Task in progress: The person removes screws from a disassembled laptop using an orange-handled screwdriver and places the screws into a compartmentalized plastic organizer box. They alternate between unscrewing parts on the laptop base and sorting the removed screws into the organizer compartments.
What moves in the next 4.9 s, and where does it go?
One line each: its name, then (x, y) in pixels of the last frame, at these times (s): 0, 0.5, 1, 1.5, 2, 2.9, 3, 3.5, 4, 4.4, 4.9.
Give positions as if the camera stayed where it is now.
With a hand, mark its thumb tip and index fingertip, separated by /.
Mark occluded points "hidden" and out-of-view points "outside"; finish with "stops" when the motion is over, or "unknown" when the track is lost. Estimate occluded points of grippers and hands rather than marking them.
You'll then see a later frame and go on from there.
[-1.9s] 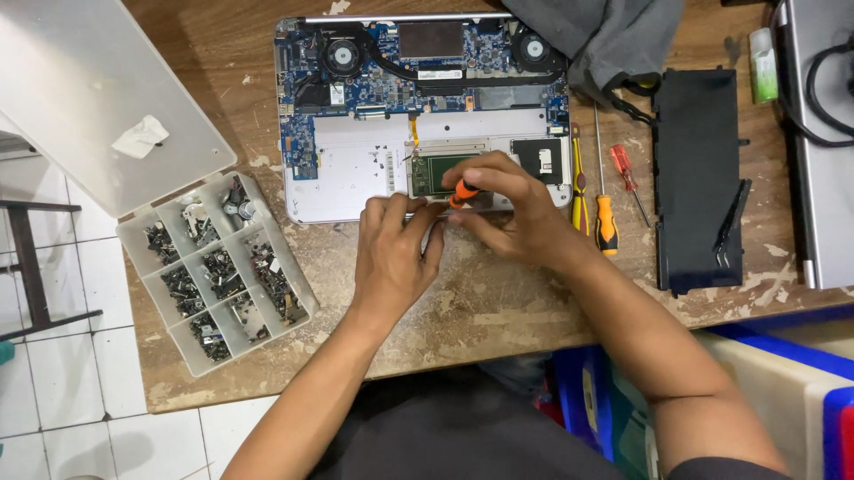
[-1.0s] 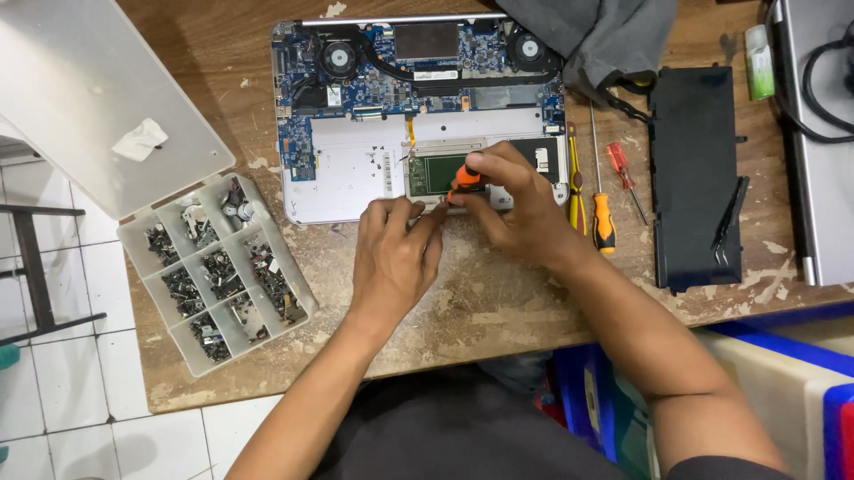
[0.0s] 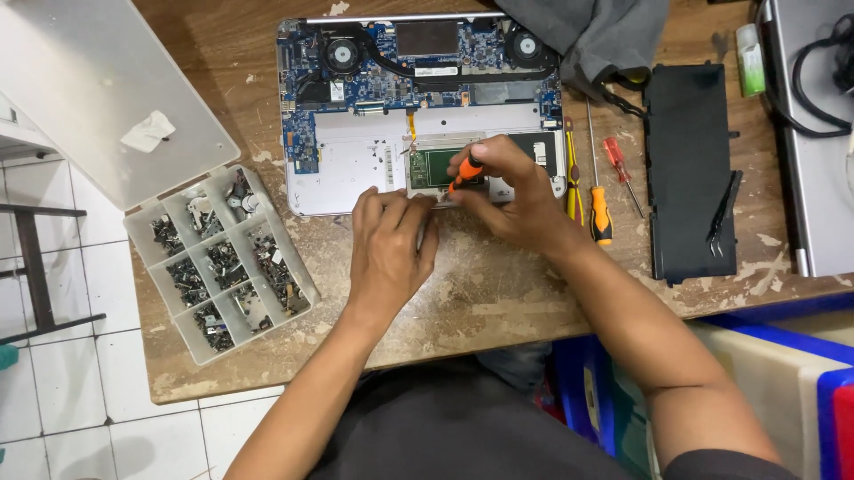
orange and black precision screwdriver: (466, 172) (493, 148) (483, 148) (483, 151) (482, 157) (476, 154) (465, 157) (441, 169) (415, 184) (415, 185) (407, 184)
left hand: (432, 221)/(431, 203) (429, 218)/(425, 194) (436, 219)/(426, 206) (431, 216)/(423, 210) (430, 213)/(426, 207) (407, 219)/(396, 189) (406, 219)/(398, 190) (404, 216)/(401, 196) (402, 217)/(399, 197) stops
right hand: (456, 190)/(473, 141) (480, 167)/(535, 100) (475, 167)/(529, 95) (473, 169)/(530, 97) (468, 175)/(529, 104) (461, 174)/(520, 111) (452, 179)/(503, 119) (430, 189)/(464, 135) (409, 197)/(417, 161) (410, 202)/(419, 169) (396, 211)/(402, 170)

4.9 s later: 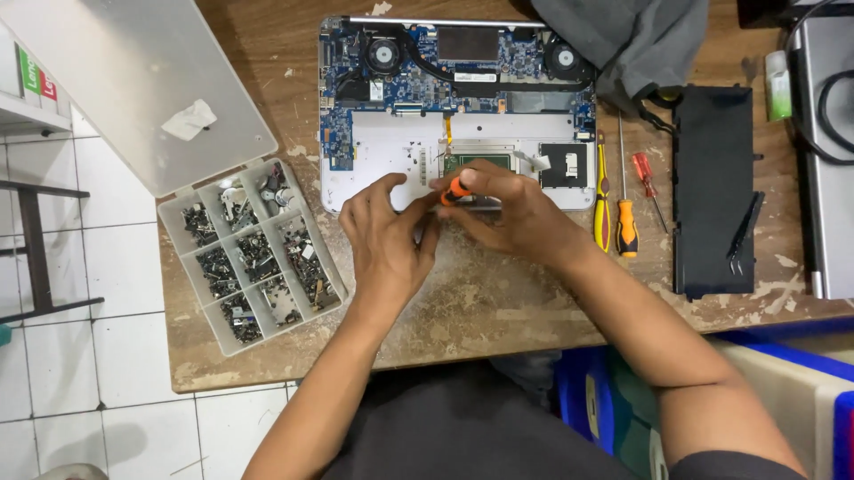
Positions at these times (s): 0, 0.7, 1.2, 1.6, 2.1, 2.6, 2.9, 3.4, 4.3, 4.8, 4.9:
orange and black precision screwdriver: (455, 189) (461, 190) (463, 184) (470, 183) (461, 188) (480, 174) (491, 167) (507, 153) (504, 157) (497, 162) (490, 167)
left hand: (435, 221)/(433, 205) (434, 219)/(434, 207) (433, 223)/(435, 206) (435, 221)/(437, 204) (434, 219)/(436, 207) (435, 219)/(439, 203) (436, 218)/(438, 200) (456, 222)/(442, 209) (418, 203)/(407, 193) (414, 207)/(396, 172) (426, 225)/(411, 193)
right hand: (438, 214)/(457, 175) (446, 206)/(466, 176) (450, 204)/(466, 169) (455, 206)/(478, 168) (441, 210)/(458, 172) (458, 193)/(501, 146) (469, 187)/(526, 133) (483, 162)/(544, 112) (484, 169)/(543, 117) (481, 168)/(535, 121) (472, 176)/(526, 131)

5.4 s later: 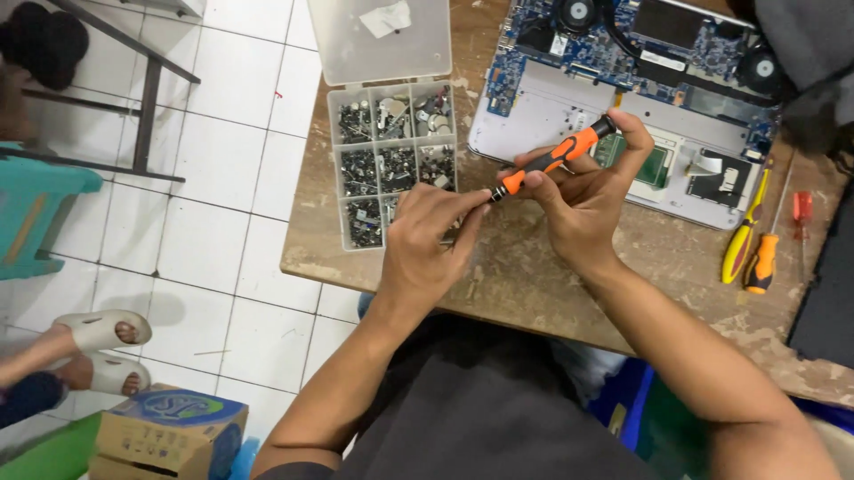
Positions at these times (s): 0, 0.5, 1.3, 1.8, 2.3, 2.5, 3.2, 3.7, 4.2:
orange and black precision screwdriver: (550, 159) (501, 119) (467, 128) (515, 119) (516, 124) (515, 125) (508, 127) (496, 129) (460, 162)
left hand: (485, 209)/(487, 195) (378, 182)/(377, 171) (380, 180)/(384, 174) (425, 175)/(417, 152) (431, 175)/(428, 162) (432, 175)/(431, 162) (430, 171)/(425, 167) (393, 166)/(390, 155) (388, 170)/(388, 152)
right hand: (532, 172)/(598, 124) (485, 131)/(551, 80) (449, 146)/(490, 97) (504, 129)/(580, 71) (507, 136)/(580, 77) (505, 136)/(576, 78) (495, 139)/(564, 79) (479, 144)/(537, 86) (451, 183)/(493, 126)

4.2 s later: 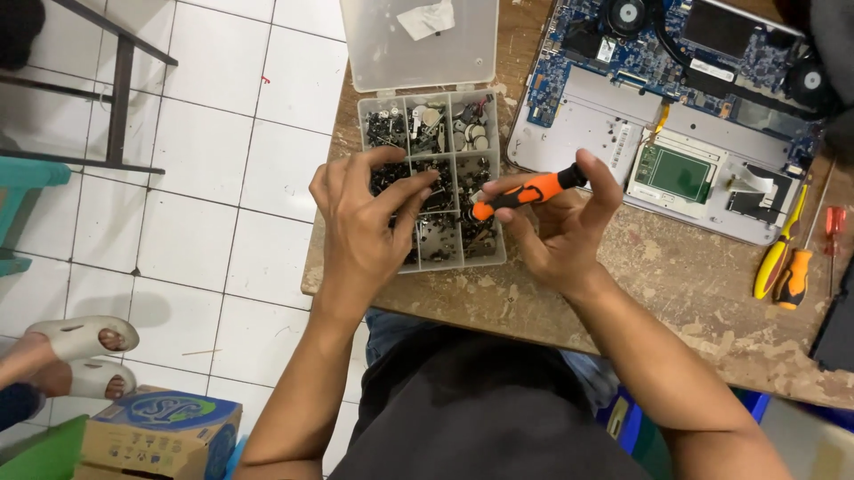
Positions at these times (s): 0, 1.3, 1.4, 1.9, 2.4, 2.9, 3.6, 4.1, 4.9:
orange and black precision screwdriver: (526, 193) (499, 215) (499, 215) (505, 221) (513, 227) (502, 223) (495, 226) (457, 222) (456, 211)
left hand: (429, 191)/(433, 173) (393, 253)/(415, 225) (404, 252)/(421, 227) (411, 250)/(420, 229) (410, 249)/(432, 204) (381, 245)/(400, 219) (377, 252)/(388, 228) (378, 267)/(391, 233) (393, 275)/(392, 230)
right hand: (506, 211)/(575, 161) (483, 226)/(535, 204) (484, 225)/(537, 202) (485, 232)/(544, 211) (491, 235)/(553, 219) (481, 226)/(534, 210) (482, 237)/(546, 203) (446, 234)/(493, 194) (447, 221)/(496, 182)

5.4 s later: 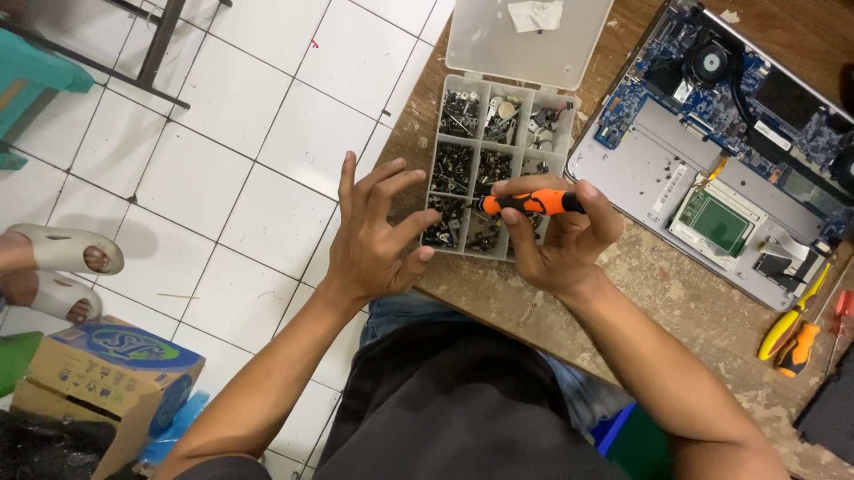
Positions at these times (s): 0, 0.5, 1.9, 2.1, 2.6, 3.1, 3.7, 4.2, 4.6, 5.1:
orange and black precision screwdriver: (528, 203) (535, 197) (543, 166) (545, 165) (554, 168) (669, 214) (823, 268) (834, 266) (833, 262) (842, 264)
left hand: (434, 253)/(432, 220) (438, 251)/(428, 214) (471, 220)/(463, 190) (474, 217)/(465, 188) (482, 216)/(479, 200) (587, 238)/(584, 231) (733, 274)/(732, 264) (741, 266)/(751, 259) (724, 257)/(729, 249) (705, 243)/(708, 230)
right hand: (510, 211)/(581, 185) (510, 206)/(595, 170) (536, 172)/(594, 125) (540, 169)/(597, 124) (554, 169)/(606, 126) (661, 217)/(746, 175) (812, 272)/outside (820, 267)/outside (818, 261)/outside (804, 261)/outside

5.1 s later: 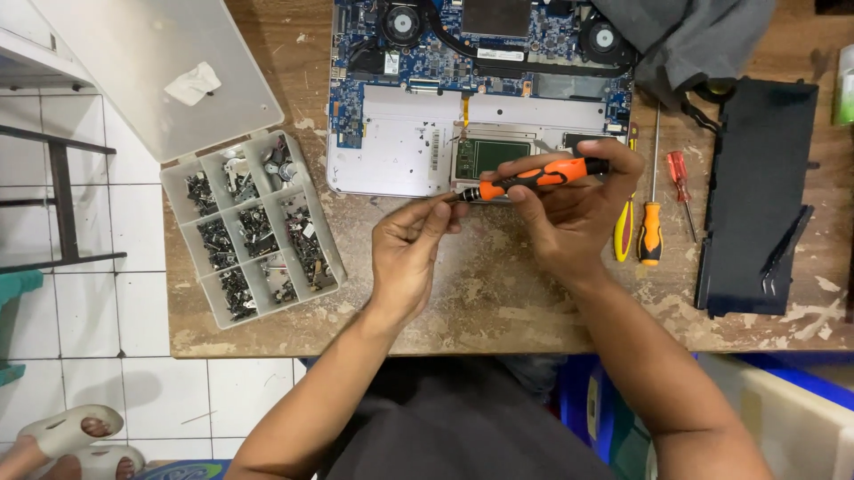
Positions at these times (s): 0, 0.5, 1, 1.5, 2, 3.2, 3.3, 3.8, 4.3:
orange and black precision screwdriver: (534, 177) (510, 172) (495, 169) (478, 174) (466, 182) (466, 174) (463, 170) (468, 175) (465, 180)
left hand: (446, 206)/(452, 189) (457, 239)/(451, 204) (463, 242)/(465, 201) (463, 245)/(463, 203) stops
right hand: (510, 188)/(585, 147) (486, 189)/(555, 146) (474, 184)/(529, 141) (462, 185)/(497, 154) (450, 197)/(471, 168) (453, 195)/(473, 167) (444, 190)/(467, 154) (448, 194)/(478, 163) (445, 196)/(473, 177)

